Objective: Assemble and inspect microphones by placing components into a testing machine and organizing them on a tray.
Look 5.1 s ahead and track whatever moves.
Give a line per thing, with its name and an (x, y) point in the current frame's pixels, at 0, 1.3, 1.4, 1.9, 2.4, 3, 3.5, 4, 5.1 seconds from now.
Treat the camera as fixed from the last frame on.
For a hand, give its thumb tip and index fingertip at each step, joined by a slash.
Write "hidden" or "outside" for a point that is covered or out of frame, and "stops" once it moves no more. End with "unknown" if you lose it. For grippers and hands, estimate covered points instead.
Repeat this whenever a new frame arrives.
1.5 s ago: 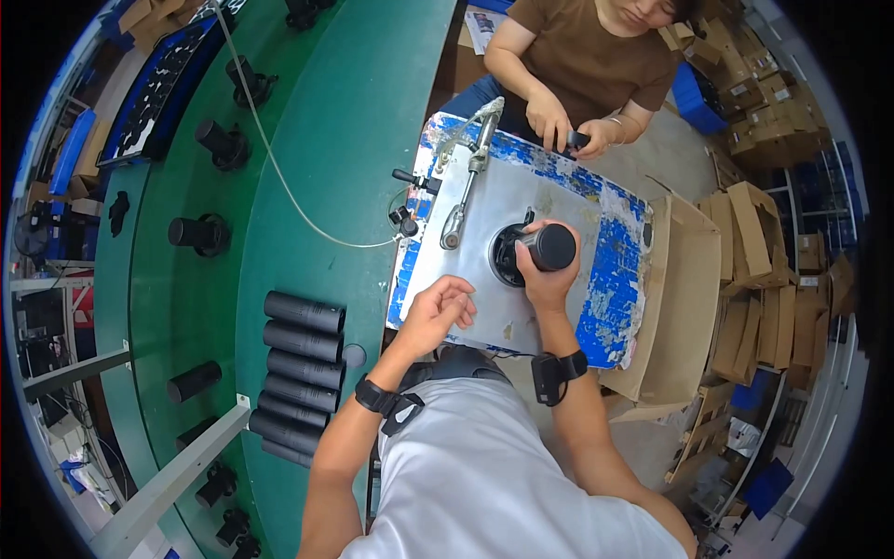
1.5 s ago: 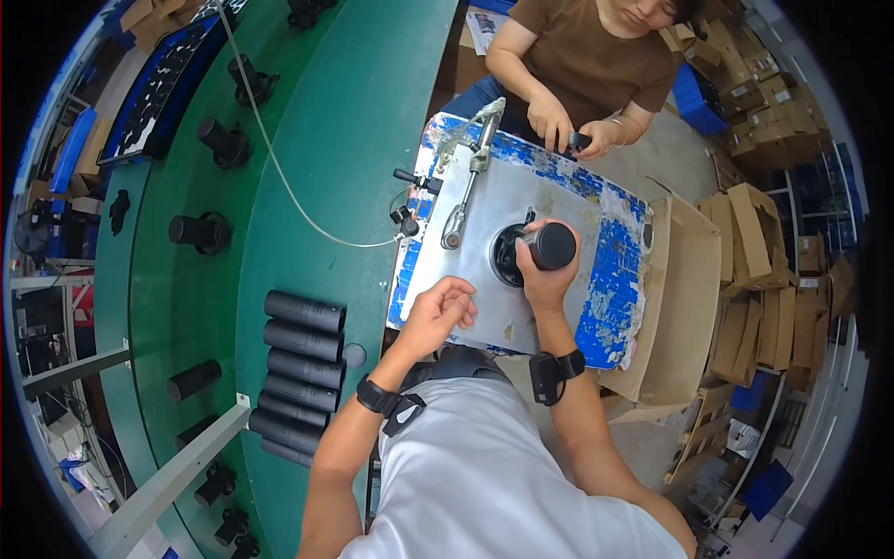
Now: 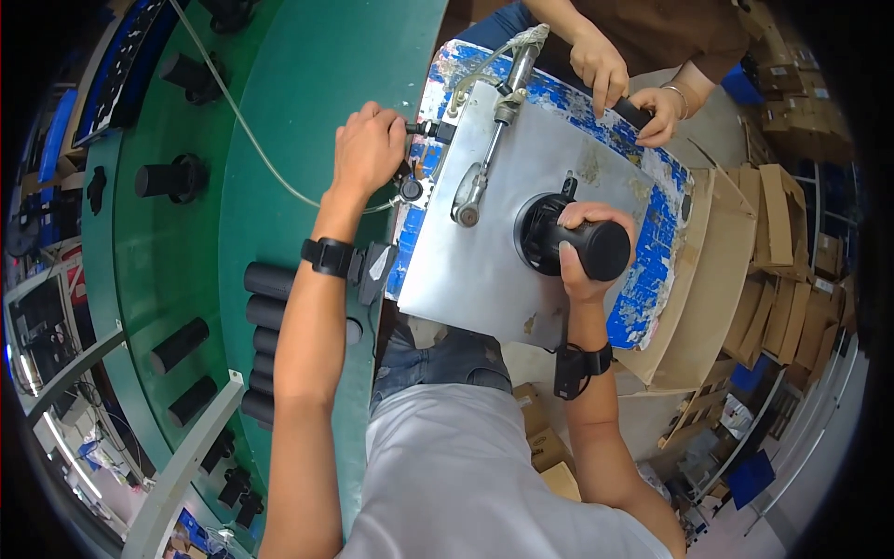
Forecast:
black microphone with ring mount: (584, 245) (260, 388) (255, 380) (195, 236) (172, 244) (161, 206) stops
black cylindrical microphone body: (179, 345) (179, 345) (179, 345) (179, 345) (179, 345) (179, 345) (179, 345) (179, 345) (473, 273)
black ring shock mount: (633, 113) (633, 113) (633, 113) (633, 113) (633, 113) (558, 234) (550, 219) (551, 235) (551, 235)
left hand: (404, 124)/(400, 124) (336, 463)/(204, 326) (321, 466)/(213, 317) (203, 254)/(163, 252) (170, 237)/(160, 261) (540, 282)/(545, 262) (531, 256)/(517, 239) (299, 264)/(287, 251) (372, 314)/(398, 214)
right hand: (563, 243)/(594, 215) (219, 542)/(106, 367) (209, 521)/(109, 351) (287, 301)/(257, 243) (464, 329)/(455, 310) (558, 237)/(586, 235) (558, 204)/(578, 194) (600, 211)/(612, 231) (527, 316)/(436, 273)

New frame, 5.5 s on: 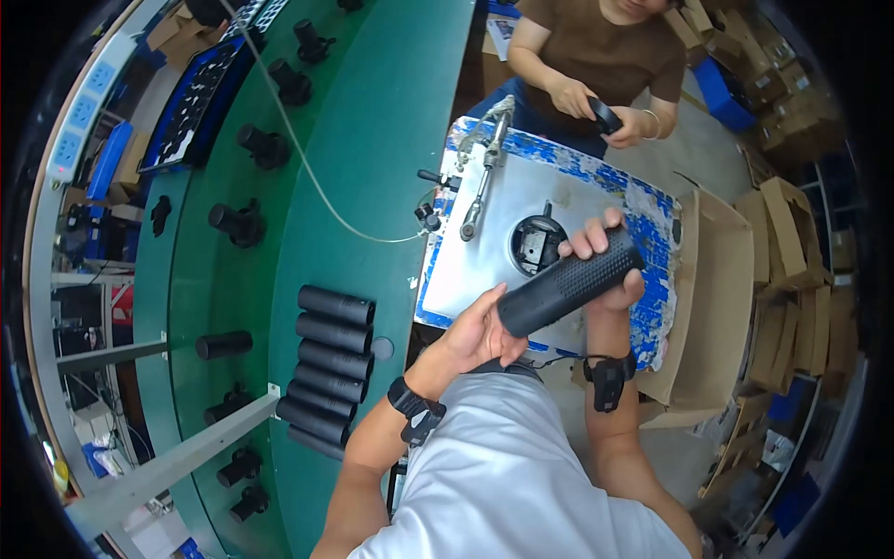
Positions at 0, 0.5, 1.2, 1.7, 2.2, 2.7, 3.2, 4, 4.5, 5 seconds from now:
black cylindrical microphone body: (570, 282) (566, 244) (566, 244) (561, 245) (374, 253) (234, 258) (230, 246) stops
black ring shock mount: (538, 245) (538, 245) (538, 245) (538, 245) (373, 264) (283, 252) (247, 248) stops
black ring shock mount: (603, 115) (603, 115) (603, 115) (603, 115) (603, 115) (603, 115) (603, 115) (603, 115) (541, 246) (550, 244)
left hand: (494, 280)/(527, 312) (482, 300)/(492, 303) (404, 203)/(411, 198) (431, 187)/(429, 181) (390, 283)/(347, 219) (245, 243)/(221, 254) (336, 247)/(314, 230) (469, 282)/(459, 252) (527, 282)/(522, 264) (540, 280)/(530, 269)
right hand: (634, 274)/(611, 216) (540, 239)/(565, 214) (541, 243)/(561, 220) (545, 241)/(566, 224) (353, 309)/(360, 198) (465, 346)/(457, 325) (517, 346)/(514, 337) (527, 327)/(530, 327) (552, 243)/(564, 232) (557, 238)/(571, 223)

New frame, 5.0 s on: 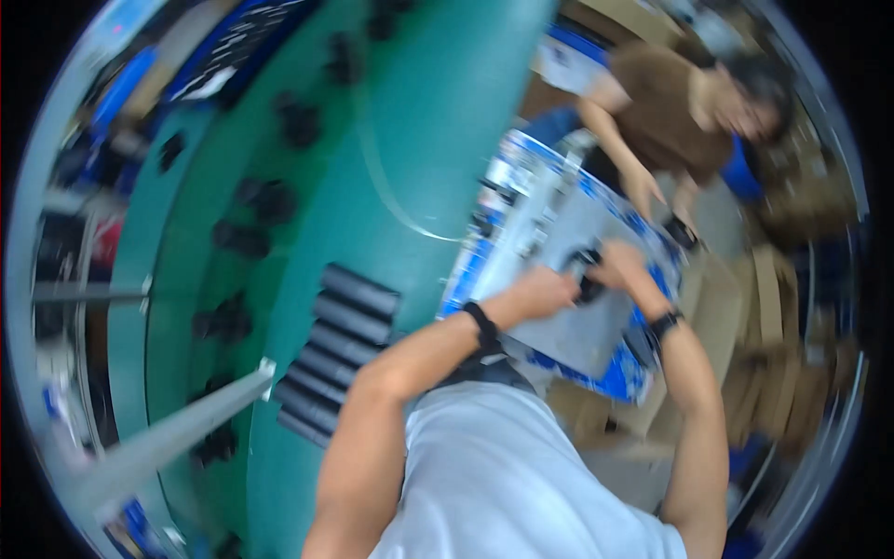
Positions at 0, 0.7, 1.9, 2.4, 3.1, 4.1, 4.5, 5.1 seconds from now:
black cylindrical microphone body: (240, 238) (245, 244) (618, 278) (598, 276) (604, 285) (414, 247) (278, 195) (283, 158)
left hand: (566, 306)/(559, 294) (245, 238)/(220, 234) (537, 301)/(541, 298) (541, 309)/(544, 308) (488, 189)/(486, 179) (431, 281)/(383, 229) (289, 196)/(254, 198) (368, 267)/(334, 254)
right hand: (586, 271)/(600, 260) (640, 254)/(636, 266) (623, 286)/(639, 256) (578, 282)/(601, 260) (589, 283)/(612, 263) (439, 324)/(441, 234) (453, 334)/(442, 301) (492, 355)/(480, 333)

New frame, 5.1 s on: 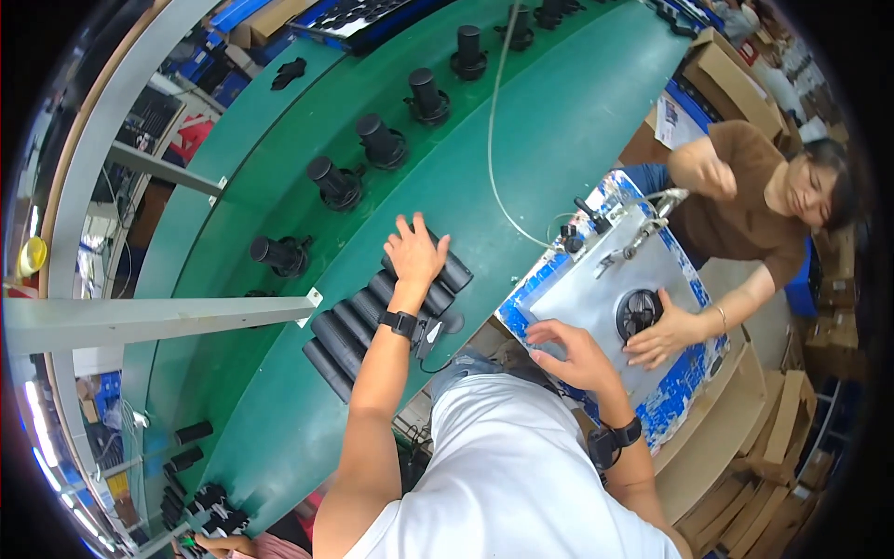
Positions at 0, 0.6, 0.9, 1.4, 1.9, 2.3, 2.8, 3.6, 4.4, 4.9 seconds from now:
black cylindrical microphone body: (447, 266) (446, 275) (444, 257) (444, 257) (444, 257) (447, 266) (610, 311) (680, 336) (649, 324) (652, 329)
left hand: (447, 239)/(420, 215) (451, 234)/(435, 206) (605, 337)/(615, 319) (612, 343)/(611, 325) (587, 320)/(586, 306) (458, 247)/(431, 212) (604, 282)/(605, 234) (589, 324)/(592, 337) (583, 329)/(589, 338) (585, 206)/(586, 202)
right hand: (538, 356)/(534, 332) (559, 380)/(560, 362) (617, 350)/(620, 362) (645, 320)/(651, 319) (660, 326)/(657, 345) (671, 327)/(659, 336) (620, 314)/(599, 287) (681, 337)/(707, 323) (640, 320)/(663, 300) (645, 323)/(668, 305)

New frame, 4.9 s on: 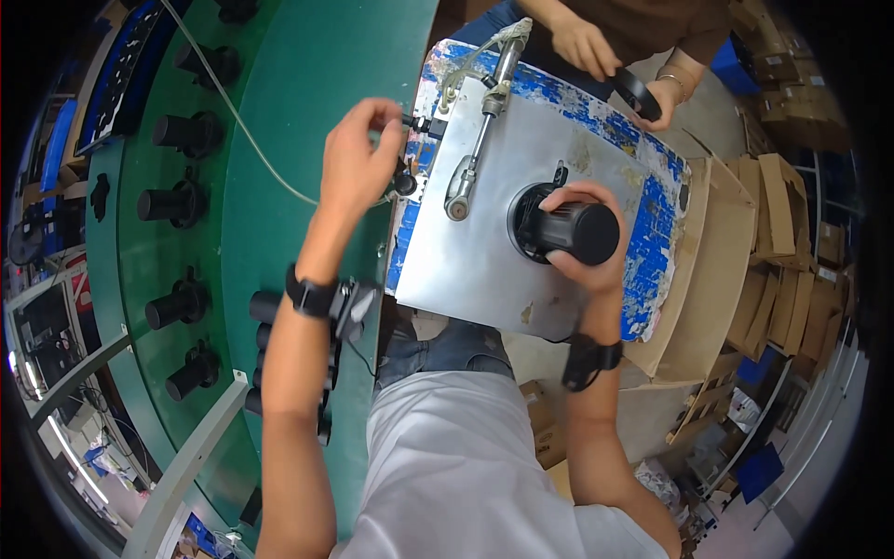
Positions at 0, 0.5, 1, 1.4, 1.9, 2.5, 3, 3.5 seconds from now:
black cylindrical microphone body: (578, 232) (583, 231) (609, 232) (347, 362) (138, 402) (182, 394) (183, 380) (183, 380)
black ring shock mount: (535, 222) (535, 222) (557, 240) (326, 372) (143, 411) (169, 391) (196, 371) (196, 371)
left hand: (397, 120)/(399, 113) (414, 121)/(403, 109) (407, 118)/(384, 104) (386, 358)/(300, 295) (140, 378)/(135, 413) (177, 375)/(175, 405) (283, 265)/(251, 270) (386, 254)/(371, 229)
right hand: (560, 239)/(586, 195) (551, 235)/(580, 202) (636, 243)/(661, 193) (343, 435)/(283, 345) (428, 307)/(405, 269) (443, 329)/(415, 290) (496, 342)/(481, 303) (523, 329)/(522, 305)

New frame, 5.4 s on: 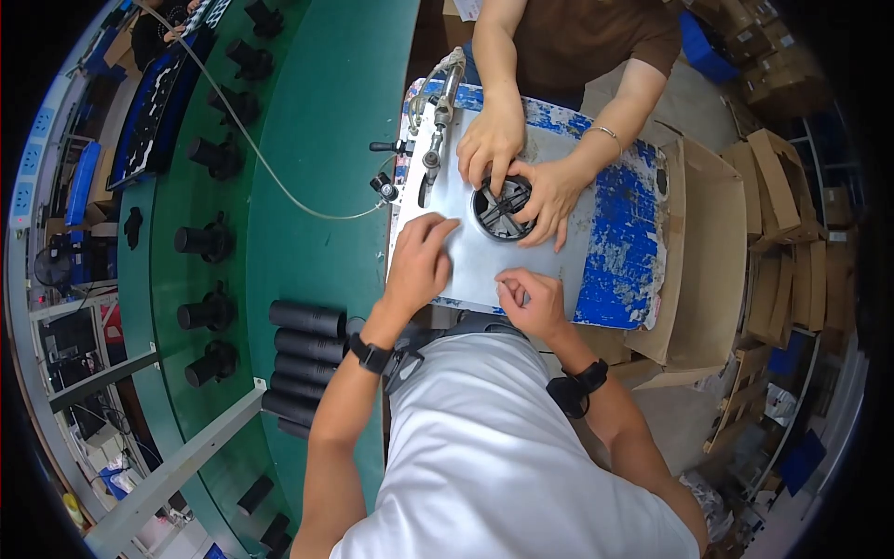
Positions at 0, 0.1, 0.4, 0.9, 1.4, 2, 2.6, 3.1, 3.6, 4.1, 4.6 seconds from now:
left hand: (447, 248)/(467, 225) (431, 255)/(445, 231) (411, 253)/(418, 235) (412, 253)/(418, 235) (411, 253)/(417, 235) (412, 255)/(417, 236) (498, 246)/(483, 210) (470, 253)/(450, 225) (458, 249)/(447, 228) (469, 257)/(466, 243) (500, 255)/(495, 234)
right hand: (505, 286)/(503, 279) (504, 286)/(502, 279) (505, 286)/(503, 280) (506, 288)/(504, 281) (506, 288)/(504, 282) (504, 288)/(503, 282) (503, 287)/(502, 282) (503, 288)/(502, 283) (502, 290)/(501, 284) (501, 288)/(500, 282) (524, 206)/(534, 197)

